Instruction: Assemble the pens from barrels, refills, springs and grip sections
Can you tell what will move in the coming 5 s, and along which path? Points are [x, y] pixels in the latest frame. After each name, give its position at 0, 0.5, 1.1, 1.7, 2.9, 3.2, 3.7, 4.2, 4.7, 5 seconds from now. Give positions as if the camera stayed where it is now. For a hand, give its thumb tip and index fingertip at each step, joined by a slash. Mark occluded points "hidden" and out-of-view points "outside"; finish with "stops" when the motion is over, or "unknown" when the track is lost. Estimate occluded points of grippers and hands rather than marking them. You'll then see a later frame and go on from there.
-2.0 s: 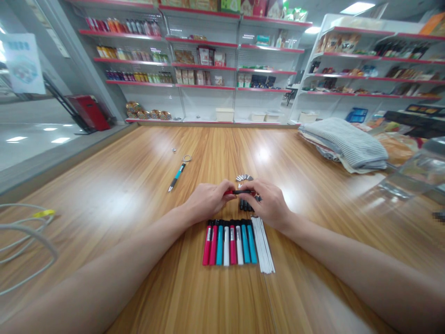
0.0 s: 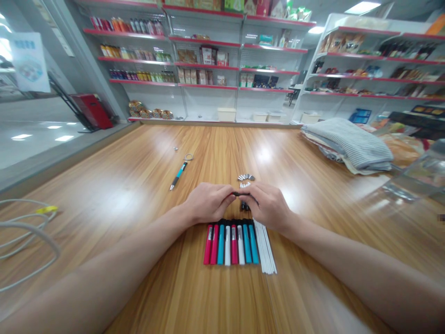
red pen barrel: [229, 192] [229, 191] [225, 189] [222, 188] [217, 178] [217, 178] [216, 176] [229, 188] [232, 193] [232, 194]
black pen grip section: [241, 193] [238, 191] [238, 197] [232, 186] [214, 163] [216, 163] [217, 160] [242, 187] [240, 193] [240, 193]
left hand: [233, 198]/[233, 196] [229, 194]/[226, 197] [229, 200]/[228, 199] [223, 191]/[220, 193] [223, 176]/[220, 181] [224, 176]/[221, 180] [221, 173]/[222, 178] [232, 192]/[236, 191] [231, 196]/[231, 197] [230, 196]/[229, 202]
right hand: [244, 198]/[240, 194] [241, 196]/[238, 192] [242, 194]/[250, 204] [271, 174]/[265, 177] [261, 185]/[260, 185] [261, 185]/[260, 186] [263, 184]/[260, 185] [250, 194]/[248, 184] [247, 194]/[251, 199] [246, 194]/[249, 198]

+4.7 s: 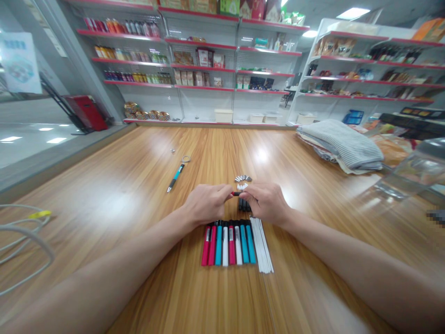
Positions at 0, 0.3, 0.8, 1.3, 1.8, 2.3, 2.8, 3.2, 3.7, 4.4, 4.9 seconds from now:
red pen barrel: [229, 195] [229, 195] [236, 191] [229, 192] [232, 191] [233, 188] [229, 180] [234, 176] [232, 188] [232, 188] hidden
black pen grip section: [237, 194] [237, 194] [237, 193] [236, 191] [239, 190] [243, 187] [250, 183] [254, 181] [242, 187] [245, 187] [256, 176]
left hand: [229, 197]/[229, 199] [227, 197]/[227, 203] [231, 194]/[233, 195] [230, 193]/[228, 199] [233, 193]/[231, 193] [236, 194]/[237, 187] [232, 184]/[222, 165] [220, 177]/[218, 172] [232, 192]/[237, 189] [232, 191]/[230, 194] [219, 184]/[219, 190]
right hand: [244, 195]/[248, 200] [243, 195]/[246, 199] [243, 193]/[246, 199] [243, 190]/[239, 190] [241, 192]/[239, 190] [244, 189]/[241, 189] [248, 184]/[247, 184] [249, 183]/[250, 182] [242, 190]/[240, 187] [244, 189]/[242, 187] [256, 180]/[254, 177]

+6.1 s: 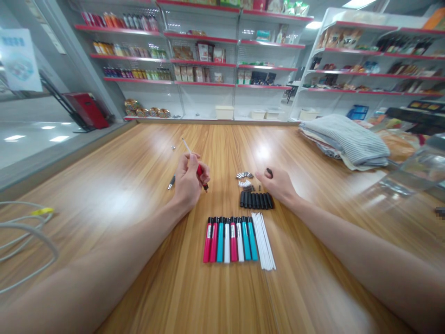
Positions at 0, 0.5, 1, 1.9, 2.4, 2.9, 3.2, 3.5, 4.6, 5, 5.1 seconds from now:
red pen barrel: [201, 174] [199, 179] hidden hidden [191, 185] hidden hidden hidden [234, 188] [229, 186] [230, 187]
black pen grip section: [269, 172] [268, 178] [261, 181] [256, 186] [254, 181] [252, 175] [250, 178] [249, 178] [244, 188] [239, 186] [240, 187]
white ink refill: [188, 148] [215, 160] [235, 183] [236, 184] [237, 189] [231, 177] [233, 181] [235, 181] hidden hidden hidden
left hand: [196, 156]/[200, 160] [215, 171]/[215, 181] [224, 186]/[225, 191] [221, 188]/[224, 192] [223, 193]/[225, 196] [221, 184]/[224, 187] [223, 185]/[225, 189] [223, 185]/[225, 189] [237, 192]/[237, 190] [236, 191]/[237, 181] [237, 192]/[237, 183]
right hand: [260, 173]/[271, 180] [261, 185]/[269, 190] [259, 180]/[259, 182] [254, 182]/[252, 185] [250, 187]/[250, 191] [253, 181]/[252, 181] [252, 182]/[250, 183] [252, 182]/[250, 182] [241, 193]/[241, 185] [249, 188]/[244, 185] [249, 189]/[244, 186]

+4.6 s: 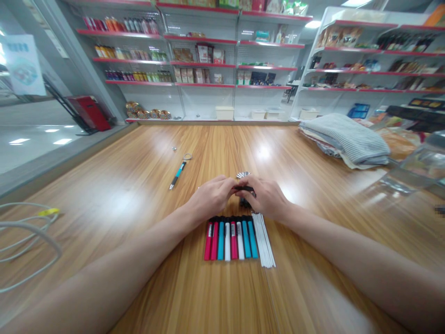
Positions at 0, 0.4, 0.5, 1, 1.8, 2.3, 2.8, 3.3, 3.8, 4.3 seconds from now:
red pen barrel: [234, 187] [229, 186] [230, 187] hidden hidden hidden [214, 186] [208, 190] [204, 190] [221, 192]
black pen grip section: [244, 187] [238, 186] [239, 187] [243, 188] [243, 185] [254, 173] hidden hidden hidden hidden
white ink refill: hidden hidden hidden hidden hidden [237, 176] [244, 172] [245, 173] [245, 172] [251, 167]
left hand: [236, 192]/[237, 190] [236, 190]/[237, 181] [237, 191]/[237, 182] [237, 192]/[235, 190] [238, 194]/[234, 188] [229, 183]/[223, 186] [220, 172]/[223, 178] [216, 187]/[219, 181] [216, 184]/[220, 183] [232, 196]/[230, 193]
right hand: [241, 193]/[241, 185] [248, 188]/[243, 185] [248, 188]/[244, 186] [247, 187]/[247, 189] [246, 188]/[243, 184] [257, 176]/[252, 175] [257, 179]/[251, 180] [256, 179]/[251, 182] [257, 178]/[252, 181] [261, 175]/[256, 177]

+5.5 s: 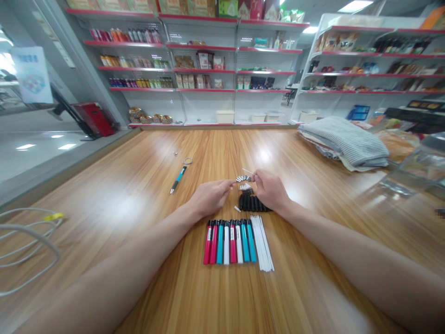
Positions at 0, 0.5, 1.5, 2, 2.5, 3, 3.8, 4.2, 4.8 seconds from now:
red pen barrel: hidden hidden hidden [215, 184] [213, 184] [213, 182] [218, 187] [221, 191] [226, 191]
white ink refill: [249, 173] [245, 174] [240, 182] [236, 186] [235, 182] [237, 183] hidden hidden [235, 188]
left hand: [229, 191]/[237, 183] [228, 191]/[229, 191] [221, 187]/[218, 188] [229, 181]/[230, 191] [228, 178]/[231, 188] [229, 180]/[228, 187] [234, 186]/[232, 178] [238, 191]/[235, 176] [232, 190]/[235, 194]
right hand: [257, 178]/[253, 182] [255, 180]/[251, 184] [251, 186]/[248, 189] [248, 190]/[245, 191] [250, 188]/[246, 190] [249, 190]/[245, 190] [246, 190]/[237, 188] [242, 193]/[234, 190] [243, 190]/[237, 186]

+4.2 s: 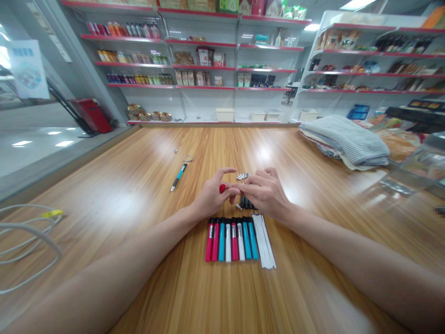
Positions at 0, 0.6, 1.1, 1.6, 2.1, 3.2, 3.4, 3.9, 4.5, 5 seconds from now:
red pen barrel: [222, 188] [227, 188] [224, 190] [221, 192] [221, 192] hidden hidden [230, 191] [234, 188] [228, 191]
black pen grip section: hidden hidden hidden hidden hidden hidden [252, 181] [244, 188] [245, 186] [239, 188]
left hand: [239, 189]/[236, 173] [234, 188]/[237, 192] [236, 189]/[236, 194] [235, 189]/[240, 185] [235, 189]/[238, 188] [235, 191]/[232, 194] [234, 190]/[231, 193] [238, 195]/[236, 190] [237, 192]/[236, 188] [238, 193]/[238, 186]
right hand: [243, 191]/[235, 187] [244, 188]/[238, 184] [248, 185]/[242, 182] [250, 184]/[244, 185] [250, 183]/[243, 184] [249, 190]/[236, 179] [251, 186]/[241, 174] [247, 192]/[238, 183] stops

